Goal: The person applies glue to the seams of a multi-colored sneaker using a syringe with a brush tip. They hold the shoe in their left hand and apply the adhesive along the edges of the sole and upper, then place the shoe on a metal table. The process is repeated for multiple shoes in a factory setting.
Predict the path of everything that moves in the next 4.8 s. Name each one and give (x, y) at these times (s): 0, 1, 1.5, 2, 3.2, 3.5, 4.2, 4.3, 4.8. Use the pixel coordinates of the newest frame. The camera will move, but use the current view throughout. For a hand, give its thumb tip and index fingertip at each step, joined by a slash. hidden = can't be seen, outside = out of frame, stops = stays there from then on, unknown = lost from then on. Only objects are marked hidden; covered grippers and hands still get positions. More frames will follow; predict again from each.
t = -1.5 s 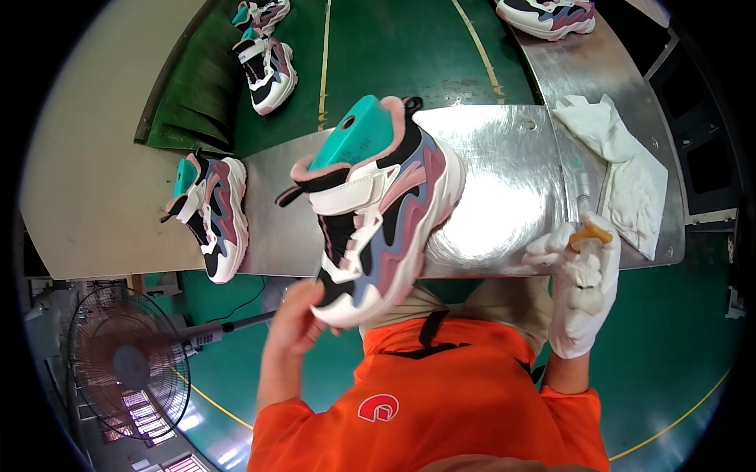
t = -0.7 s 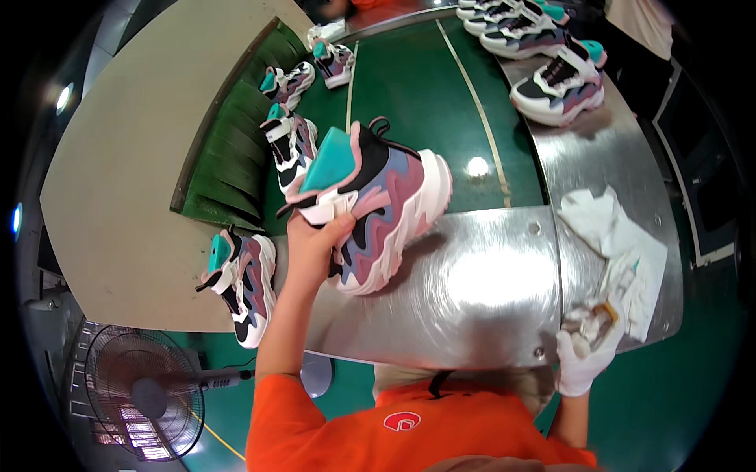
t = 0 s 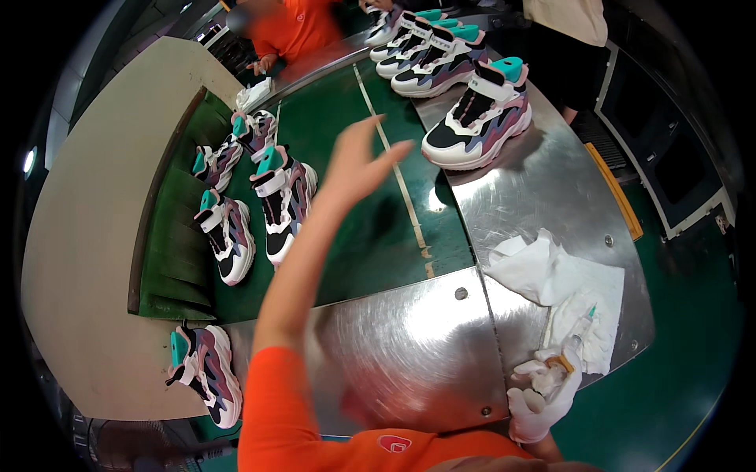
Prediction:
multicolored sneaker with teal last: (480, 120) (370, 379) (347, 410) (337, 407) (343, 412) (345, 412) (351, 410) (352, 410) (366, 414)
glue syringe with green tip: (576, 340) (555, 341) (381, 416) (327, 404) (343, 414) (371, 413) (449, 392) (452, 393) (451, 409)
left hand: (406, 149)/(377, 115) (354, 415)/(329, 375) (331, 454)/(328, 452) (337, 460)/(332, 456) (331, 458)/(331, 457) (328, 456)/(330, 457) (328, 453)/(330, 452) (327, 453)/(330, 451) (342, 455)/(342, 453)
right hand: (507, 393)/(562, 346) (507, 391)/(546, 342) outside/(420, 414) (350, 452)/(357, 405) (349, 451)/(370, 425) (401, 462)/(402, 423) (543, 423)/(503, 374) (549, 425)/(507, 373) (557, 456)/(481, 397)

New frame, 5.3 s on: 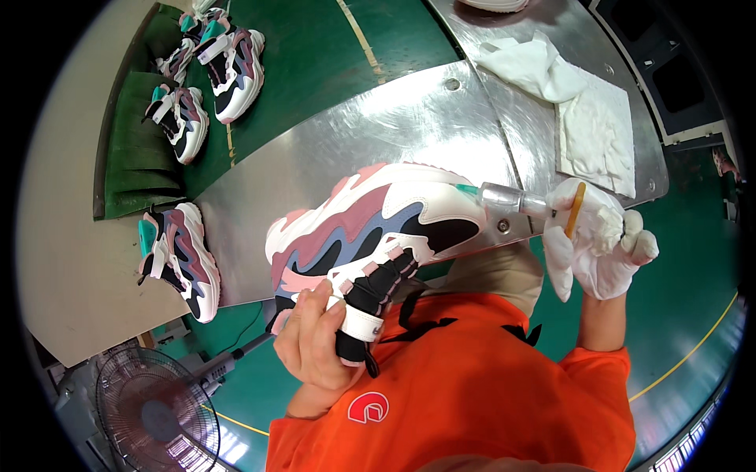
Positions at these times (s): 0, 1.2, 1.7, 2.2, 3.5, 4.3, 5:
multicolored sneaker with teal last: (364, 245) (374, 213) (370, 179) (363, 175) (367, 261) (343, 258) (394, 227)
glue syringe with green tip: (520, 202) (509, 228) (495, 216) (501, 191) (570, 108) (438, 109) (520, 150)
left hand: (367, 306)/(335, 303) (352, 268)/(306, 226) (341, 210)/(299, 166) (325, 183)/(293, 146) (347, 308)/(348, 306) (344, 299)/(350, 293) (384, 343)/(402, 232)
right hand: (658, 254)/(542, 202) (518, 374)/(519, 279) (493, 349)/(506, 302) (503, 341)/(506, 255) (546, 187)/(573, 110) (452, 245)/(411, 178) (452, 243)/(501, 162)

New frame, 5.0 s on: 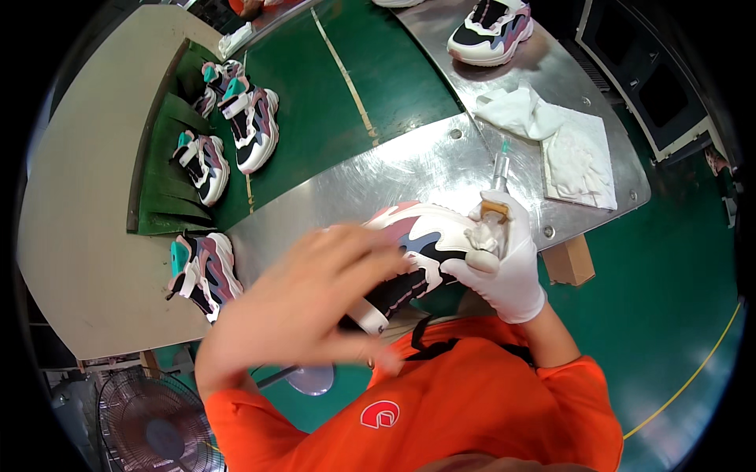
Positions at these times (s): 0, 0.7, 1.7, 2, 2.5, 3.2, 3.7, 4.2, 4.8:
multicolored sneaker with teal last: (402, 254) (342, 254) (337, 260) (329, 264) (304, 245) (320, 240) (332, 245) (335, 244) (344, 239)
glue syringe with green tip: (499, 183) (590, 156) (421, 186) (404, 185) (347, 176) (353, 200) (386, 217) (407, 237) (441, 229)
left hand: (395, 344)/(407, 249) (345, 246)/(308, 151) (297, 212)/(301, 147) (295, 217)/(299, 139) (242, 201)/(252, 154) (240, 200)/(254, 172) (240, 199)/(256, 172) (244, 199)/(257, 174) (249, 197)/(266, 183)
right hand: (450, 265)/(484, 195) (545, 245)/(582, 167) (626, 330)/(487, 217) (609, 316)/(460, 209) (429, 206)/(391, 166) (435, 257)/(371, 208) (483, 255)/(413, 217) (538, 325)/(430, 239) (562, 292)/(463, 234)

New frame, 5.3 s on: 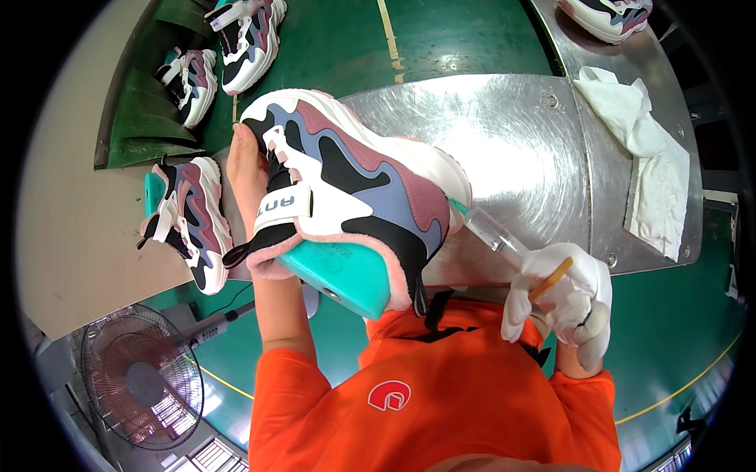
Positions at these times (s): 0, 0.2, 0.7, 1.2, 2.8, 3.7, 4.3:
multicolored sneaker with teal last: (352, 191) (349, 194) (346, 193) (342, 170) (361, 217) (364, 209) (368, 212)
glue syringe with green tip: (502, 241) (498, 244) (497, 242) (509, 213) (535, 169) (603, 275) (521, 221)
left hand: (242, 125)/(269, 127) (238, 128)/(266, 126) (239, 131)/(266, 125) (280, 168)/(270, 132) (288, 286)/(307, 269) (279, 266)/(301, 250) (284, 270)/(302, 252)
right hand: (571, 381)/(520, 264) (555, 389)/(516, 270) (553, 391)/(513, 269) (560, 337)/(516, 233) (504, 297)/(530, 180) (608, 310)/(607, 263) (551, 345)/(525, 233)

